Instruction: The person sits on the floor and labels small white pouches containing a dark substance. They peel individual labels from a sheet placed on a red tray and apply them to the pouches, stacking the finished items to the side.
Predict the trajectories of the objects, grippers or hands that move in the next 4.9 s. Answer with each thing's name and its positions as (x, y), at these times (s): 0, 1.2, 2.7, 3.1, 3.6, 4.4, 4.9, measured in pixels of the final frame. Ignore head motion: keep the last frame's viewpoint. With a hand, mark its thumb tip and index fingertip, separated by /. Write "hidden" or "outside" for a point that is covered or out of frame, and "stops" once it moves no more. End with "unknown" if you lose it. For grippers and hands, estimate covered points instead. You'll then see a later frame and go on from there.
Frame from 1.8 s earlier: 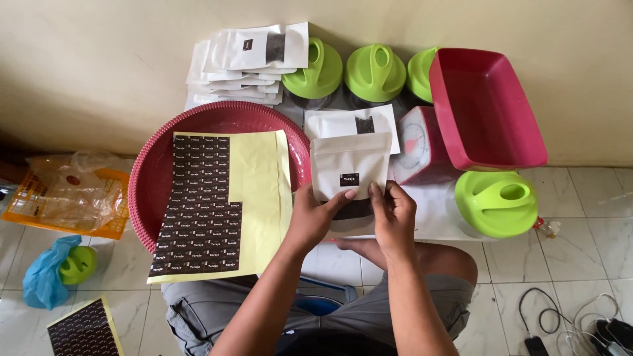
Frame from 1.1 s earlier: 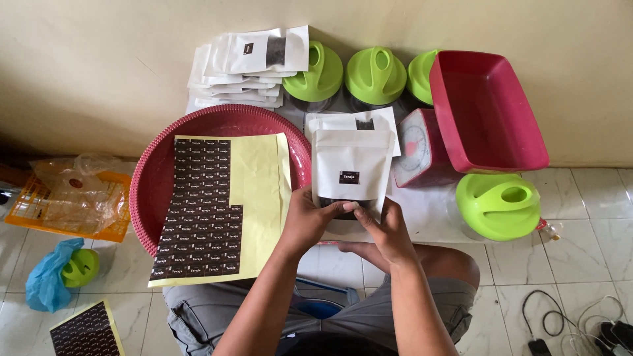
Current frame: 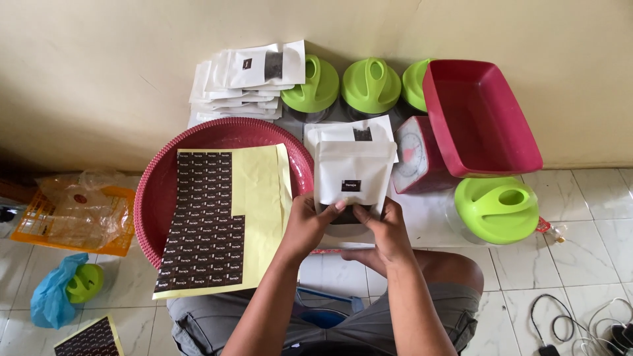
white pouch with dark contents: (352, 186) (395, 198) (346, 222) (348, 227) (350, 226) (303, 193) (282, 196)
left hand: (350, 201)/(349, 202) (322, 187)/(312, 167) (348, 204)/(345, 204) (345, 200)/(345, 205) (323, 199)/(330, 207) (260, 185)/(268, 182) (240, 181)/(249, 175)
right hand: (352, 205)/(353, 197) (385, 205)/(389, 197) (338, 201)/(340, 200) (370, 195)/(369, 197) (390, 194)/(380, 196) (342, 218)/(338, 218) (325, 207)/(325, 216)

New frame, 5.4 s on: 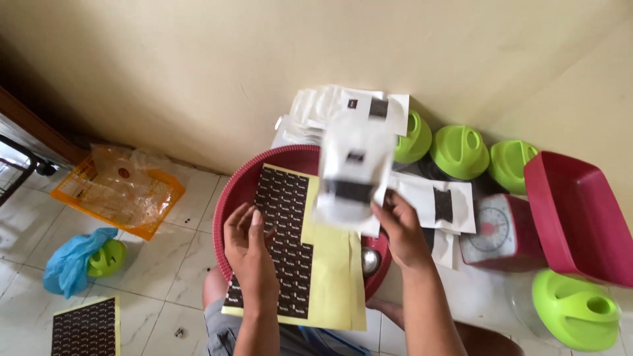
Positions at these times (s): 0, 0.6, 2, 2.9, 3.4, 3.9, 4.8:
white pouch with dark contents: (353, 168) (383, 109) stops
white pouch with dark contents: (432, 204) (432, 204) (432, 204) (443, 199) (465, 255) (466, 255) (434, 269)
left hand: (255, 217)/(248, 205) (294, 212)/(289, 203) (401, 237)/(391, 228) (426, 271)/(412, 256) (426, 266)/(412, 247) (449, 282)/(431, 252) (427, 253)/(427, 257)
right hand: (374, 205)/(368, 198) (368, 148)/(377, 138) (440, 237)/(439, 225) (443, 212)/(440, 195) (476, 283)/(459, 284) (467, 277)/(449, 276) (443, 266)/(442, 260)

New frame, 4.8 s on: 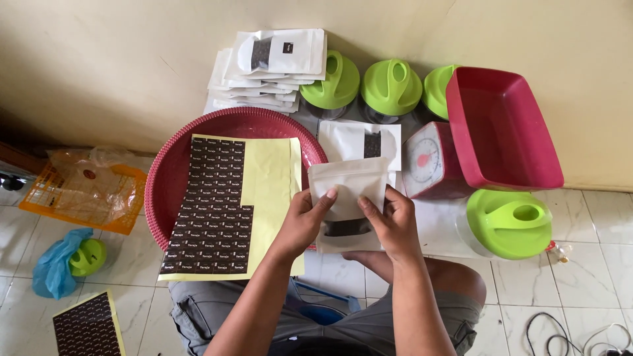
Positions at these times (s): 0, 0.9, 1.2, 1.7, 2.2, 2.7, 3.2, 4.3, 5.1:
white pouch with dark contents: (349, 205) (355, 213) (359, 214) (359, 217) (363, 217) (359, 218) (353, 225) (358, 233) (362, 228)
left hand: (338, 190)/(346, 195) (345, 197)/(343, 201) (344, 203)/(341, 202) (346, 214)/(346, 214) (360, 221)/(354, 210) (359, 223)/(355, 215) (355, 210)/(349, 217) (368, 214)/(362, 214) (351, 220)/(340, 219)
right hand: (359, 200)/(360, 195) (364, 198)/(365, 194) (365, 199)/(366, 197) (352, 215)/(355, 218) (368, 211)/(370, 209) (344, 217)/(345, 220) (364, 212)/(365, 216) (355, 213)/(357, 219) (390, 213)/(392, 226)

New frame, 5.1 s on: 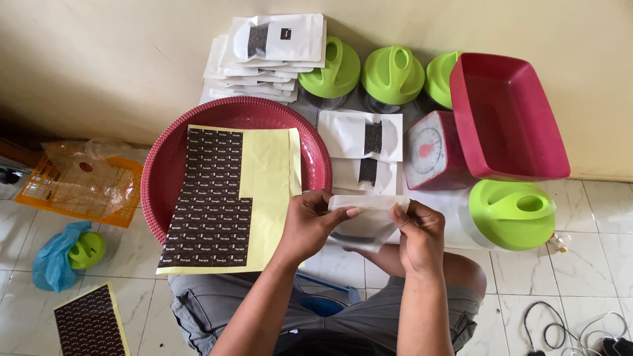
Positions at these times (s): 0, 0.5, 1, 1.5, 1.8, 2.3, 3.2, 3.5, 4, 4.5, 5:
white pouch with dark contents: (364, 221) (367, 218) (374, 224) (367, 226) (367, 232) (358, 201) (364, 171) stops
yellow sheet of black labels: (236, 199) (236, 199) (236, 199) (236, 199) (236, 199) (236, 199) (236, 199) (239, 192) (240, 181) stops
left hand: (353, 212)/(342, 211) (345, 200)/(347, 209) (359, 203)/(359, 210) (363, 213)/(357, 215) (359, 209)/(358, 217) (338, 181)/(341, 179) (228, 208)/(222, 194) (259, 226)/(234, 193) (261, 213)/(237, 186) stops
right hand: (393, 205)/(394, 219) (411, 201)/(406, 221) (377, 211)/(382, 219) (368, 204)/(372, 213) (397, 208)/(397, 217) (379, 226)/(378, 222) (360, 201)/(359, 194) (296, 192)/(283, 170) (271, 191)/(251, 164) (267, 194)/(251, 167) (266, 195)/(249, 168)

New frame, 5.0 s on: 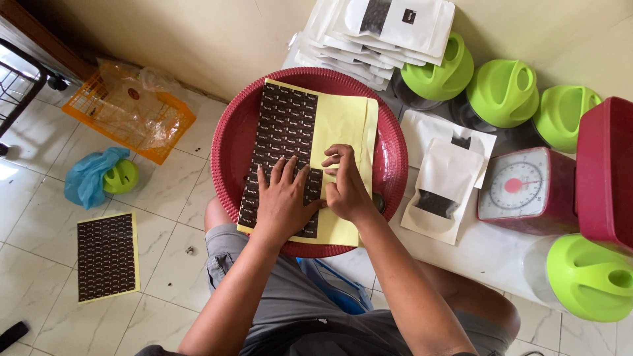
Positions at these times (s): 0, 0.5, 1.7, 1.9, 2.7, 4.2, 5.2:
yellow sheet of black labels: (311, 164) (311, 163) (311, 164) (310, 165) (310, 164) (314, 168) (322, 175)
small black label sticker: hidden hidden hidden hidden (316, 174) (333, 156) (485, 217)
left hand: (324, 205)/(307, 169) (323, 204)/(307, 169) (325, 206)/(307, 169) (326, 205)/(307, 168) (321, 206)/(307, 168) (315, 197)/(309, 182) (447, 195)/(433, 163)
right hand: (337, 187)/(328, 154) (336, 188)/(327, 155) (336, 188)/(333, 153) (338, 185)/(335, 151) (331, 179)/(323, 169) (338, 157)/(341, 155) (499, 223)/(498, 219)

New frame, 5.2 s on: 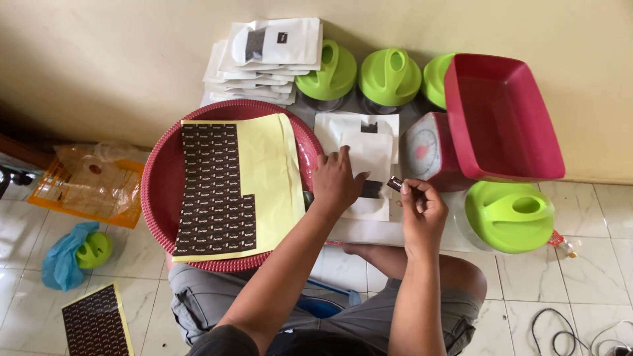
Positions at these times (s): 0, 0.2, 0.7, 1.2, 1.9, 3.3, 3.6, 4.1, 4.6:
white pouch with dark contents: (366, 175) (367, 177) (355, 175) (349, 186) (351, 192) (351, 193) (352, 194) stops
small black label sticker: (395, 184) (394, 185) (384, 189) (357, 190) (353, 189) stops
left hand: (366, 175)/(346, 151) (366, 178)/(345, 149) (362, 172)/(355, 162) (339, 173)/(343, 168) (341, 175)/(346, 168) (347, 184)/(342, 173) (349, 185)/(344, 173) (352, 186)/(346, 175) (350, 183)/(351, 176)
right hand: (406, 186)/(406, 183) (403, 187)/(404, 184) (393, 188)/(400, 184) (366, 190)/(383, 193) (364, 189)/(381, 197) (361, 189)/(373, 206) (362, 190)/(372, 206) (360, 191)/(372, 206) (357, 186)/(401, 174)

